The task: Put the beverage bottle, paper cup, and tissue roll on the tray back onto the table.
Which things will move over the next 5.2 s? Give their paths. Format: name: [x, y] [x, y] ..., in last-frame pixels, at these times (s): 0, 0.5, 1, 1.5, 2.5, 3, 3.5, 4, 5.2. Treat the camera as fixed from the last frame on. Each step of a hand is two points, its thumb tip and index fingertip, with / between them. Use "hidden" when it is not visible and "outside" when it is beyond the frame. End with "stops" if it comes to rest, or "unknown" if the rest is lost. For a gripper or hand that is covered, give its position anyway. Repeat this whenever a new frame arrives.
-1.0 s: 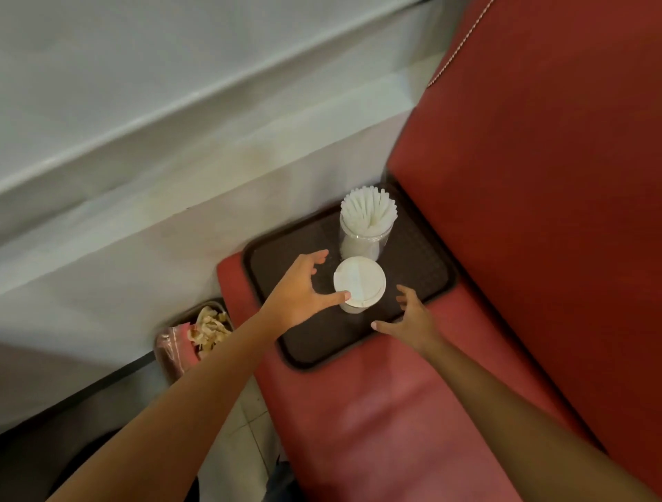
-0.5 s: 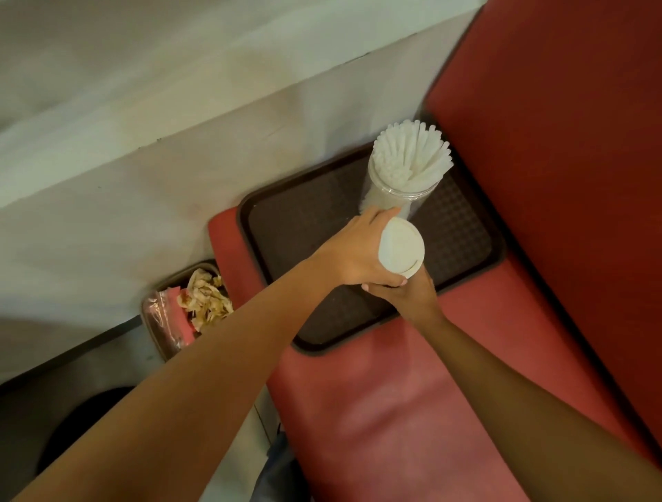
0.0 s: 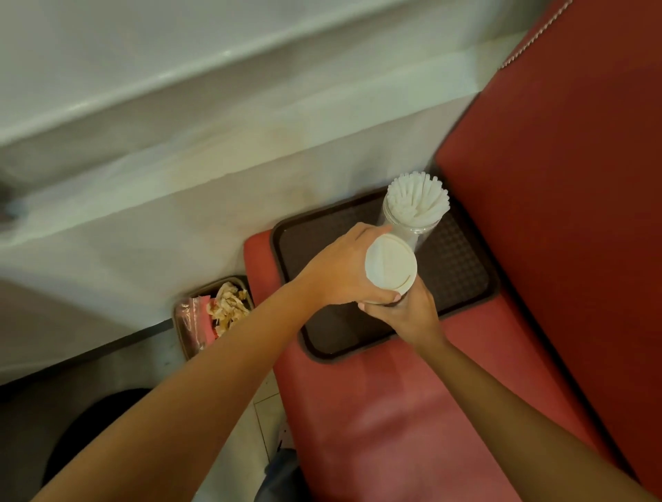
white lidded cup: [390, 268] [142, 410] hidden hidden hidden hidden hidden hidden hidden
left hand: [398, 298]/[392, 225] [208, 451]/[91, 210] unknown
right hand: [357, 307]/[388, 259] [184, 442]/[217, 311] unknown

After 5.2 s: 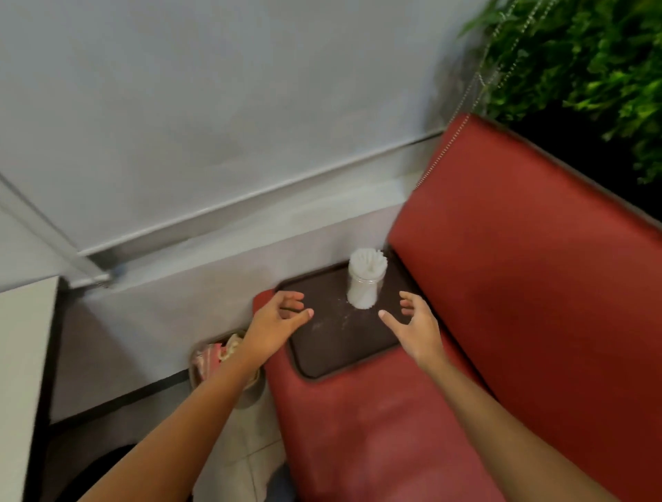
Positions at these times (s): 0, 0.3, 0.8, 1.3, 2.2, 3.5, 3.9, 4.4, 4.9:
clear jar of white straws: [366, 277] [366, 277] [366, 277] [371, 273] [309, 252] hidden hidden hidden hidden
left hand: [311, 312]/[303, 299] [334, 276]/[326, 260] [353, 286]/[344, 262] [366, 291]/[365, 259] [318, 279]/[318, 234] unknown
right hand: [379, 311]/[398, 291] [378, 293]/[407, 276] [363, 299]/[396, 280] [354, 296]/[377, 282] [311, 296]/[323, 249] unknown

